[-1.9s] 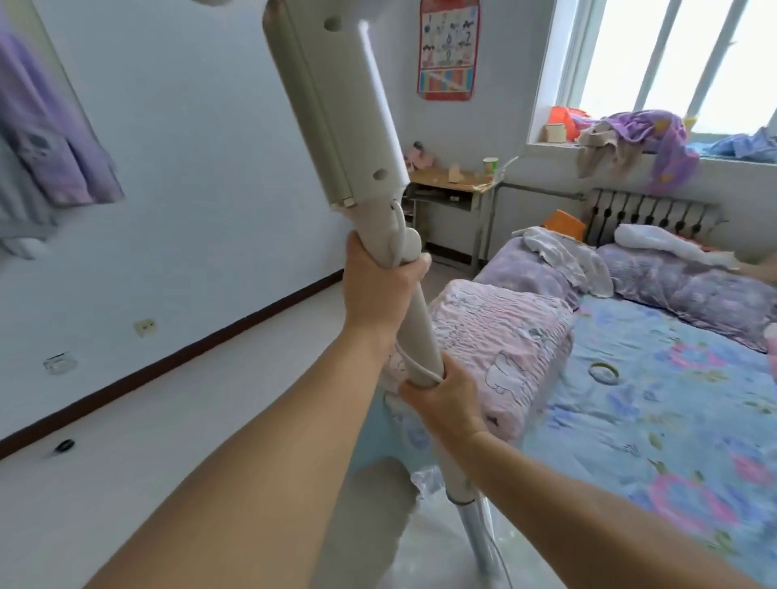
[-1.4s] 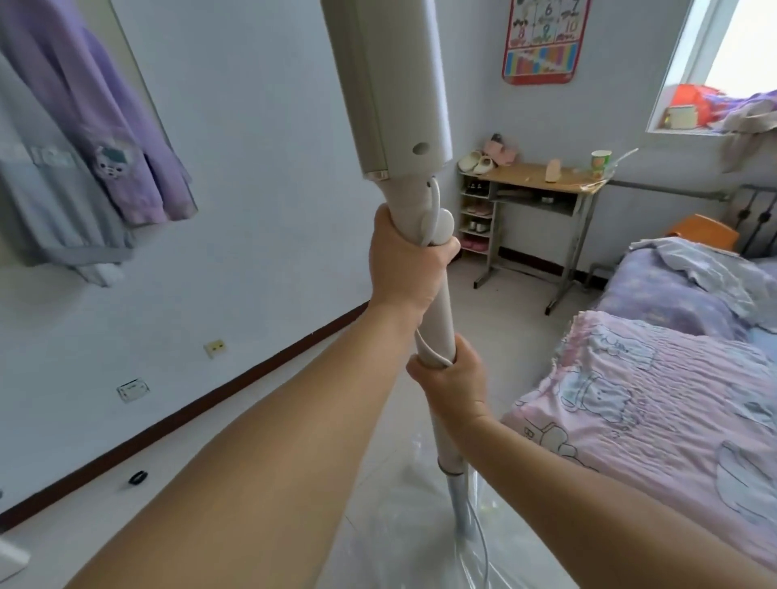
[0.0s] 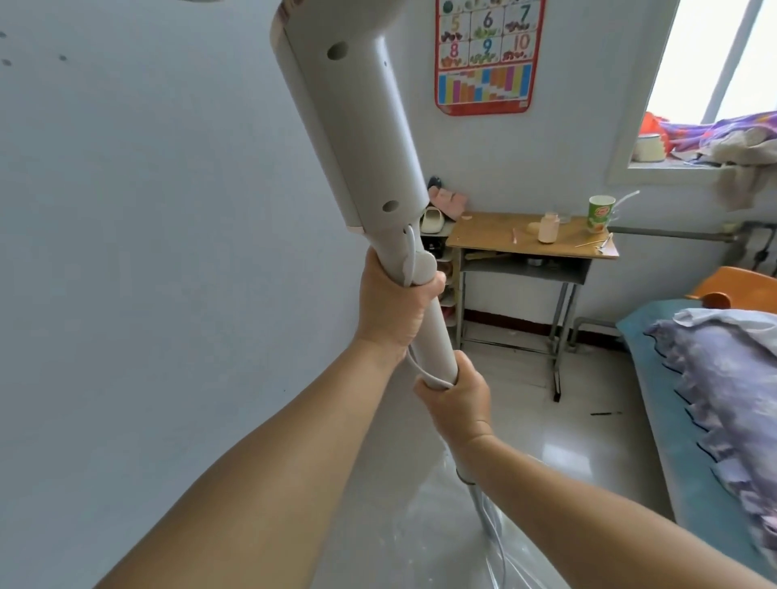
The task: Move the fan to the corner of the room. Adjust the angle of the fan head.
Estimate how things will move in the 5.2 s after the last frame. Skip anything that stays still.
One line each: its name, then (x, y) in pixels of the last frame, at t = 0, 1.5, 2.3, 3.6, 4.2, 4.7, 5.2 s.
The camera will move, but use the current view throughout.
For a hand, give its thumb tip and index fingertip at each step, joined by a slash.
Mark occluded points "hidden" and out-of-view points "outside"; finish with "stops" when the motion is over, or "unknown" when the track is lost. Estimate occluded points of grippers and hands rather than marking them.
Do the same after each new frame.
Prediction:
white pedestal fan: (384, 206) (391, 271) (399, 290) (418, 302) (404, 275) stops
white fan power cord: (431, 378) (397, 332) (401, 349) (444, 365) (457, 315) (482, 280) (460, 244)
left hand: (444, 278)/(416, 256) (405, 289)/(399, 287) (410, 306)/(408, 302) (424, 324)/(413, 327) (469, 318)/(476, 317) (462, 260)/(468, 258) (465, 247)/(469, 246)
right hand: (419, 381)/(431, 376) (390, 322)/(395, 314) (397, 338)/(400, 331) (443, 354)/(448, 355) (454, 290)/(455, 293) (481, 280)/(475, 283) (465, 221)/(458, 223)

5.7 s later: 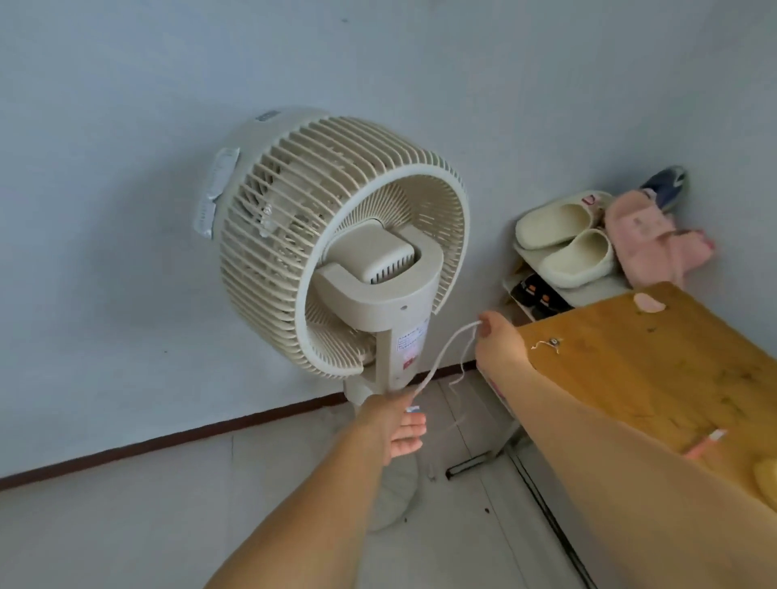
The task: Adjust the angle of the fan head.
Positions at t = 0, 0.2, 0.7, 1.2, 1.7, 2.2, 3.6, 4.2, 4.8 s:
white pedestal fan: (370, 328) (370, 328) (364, 328) (362, 315) (365, 311) (368, 308) (372, 323) (392, 322) (418, 315)
white fan power cord: (447, 346) (379, 434) stops
left hand: (413, 398)/(418, 410) (386, 420)/(394, 420) (349, 389)/(353, 386) (367, 388)/(369, 371) unknown
right hand: (482, 332)/(477, 313) (453, 355)/(450, 331) (361, 384)/(404, 348) (376, 356)/(409, 324) unknown

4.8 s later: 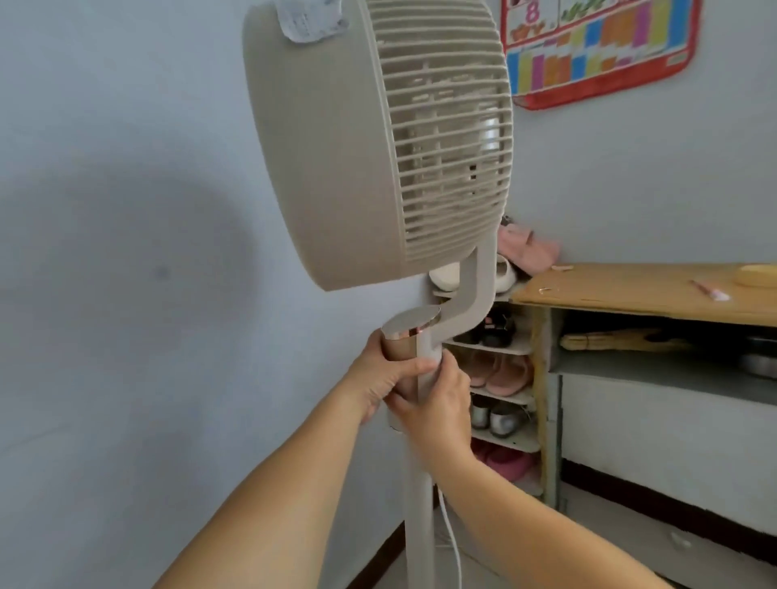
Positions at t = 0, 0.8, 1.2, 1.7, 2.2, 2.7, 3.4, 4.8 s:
white pedestal fan: (415, 340) (418, 381) (416, 382) (363, 374) (344, 389) (348, 382) (325, 386) (229, 419)
left hand: (441, 366)/(413, 334) (433, 457)/(428, 426) (433, 462)/(427, 437) (391, 452)/(373, 435) (377, 443)/(350, 441) (379, 444)/(357, 430) (372, 468)/(358, 442) (293, 486)/(264, 478)
right hand: (388, 392)/(443, 346) (396, 473)/(429, 452) (394, 490)/(417, 480) (348, 506)/(360, 478) (339, 513)/(343, 488) (338, 504)/(347, 488) (330, 515)/(344, 497) (263, 571)/(261, 540)

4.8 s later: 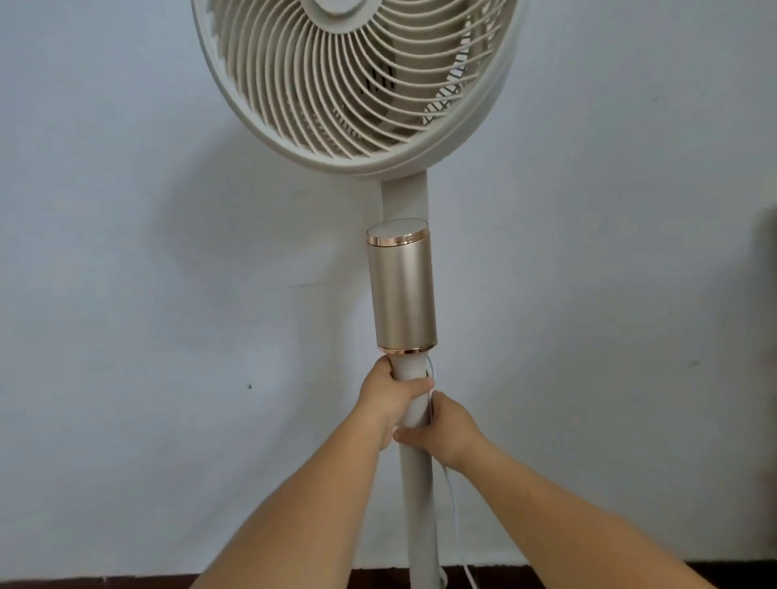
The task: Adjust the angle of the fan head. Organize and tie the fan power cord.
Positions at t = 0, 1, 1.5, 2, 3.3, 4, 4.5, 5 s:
white pedestal fan: (403, 304) (381, 296) (376, 306) (374, 329) (383, 434) stops
white fan power cord: (455, 510) (455, 510) (455, 510) (427, 540) outside outside outside outside
left hand: (434, 378)/(416, 362) (406, 369)/(391, 359) (400, 375)/(386, 363) (408, 472)/(396, 439) outside outside outside outside
right hand: (392, 431)/(406, 414) (383, 427)/(399, 421) (379, 436)/(396, 421) (428, 469)/(422, 472) outside outside outside outside

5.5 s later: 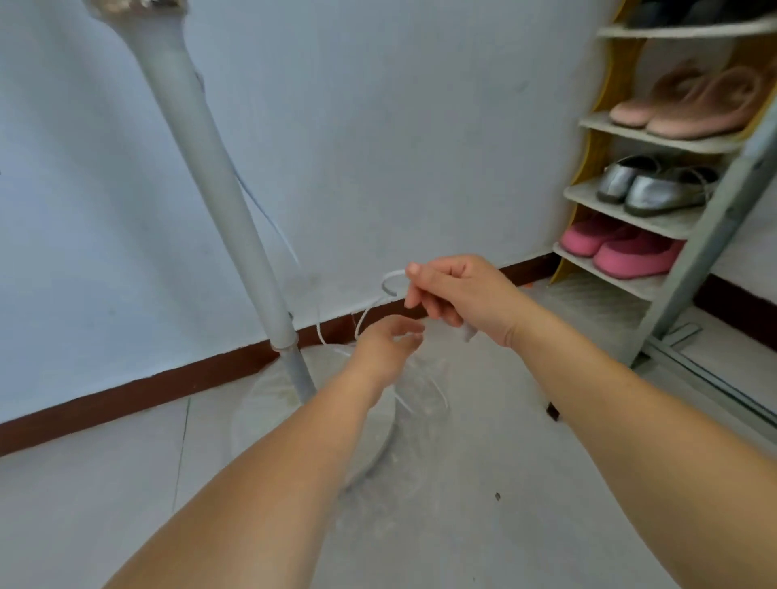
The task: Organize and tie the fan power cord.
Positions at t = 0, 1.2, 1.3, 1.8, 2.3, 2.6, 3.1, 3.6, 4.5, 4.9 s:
white fan power cord: (370, 310) (369, 296) (382, 289) (452, 276) (452, 224) (470, 247) (453, 307) (446, 292) (448, 286) (421, 282)
left hand: (414, 332)/(425, 328) (335, 233)/(344, 228) (352, 229)/(360, 222) (371, 266)/(383, 243) (387, 322)/(415, 340) (374, 309)/(388, 302) (446, 322)/(455, 306) (415, 335)/(434, 344) (384, 247)/(379, 227) (380, 224)/(382, 192)
right hand: (404, 264)/(408, 305) (410, 342)/(406, 320) (400, 347)/(398, 312) (432, 272)/(426, 291) (433, 214)/(420, 235) (480, 208)/(464, 204) (446, 304)/(433, 316) (429, 268)/(425, 286) (463, 311)/(455, 323) (416, 313)/(434, 323)

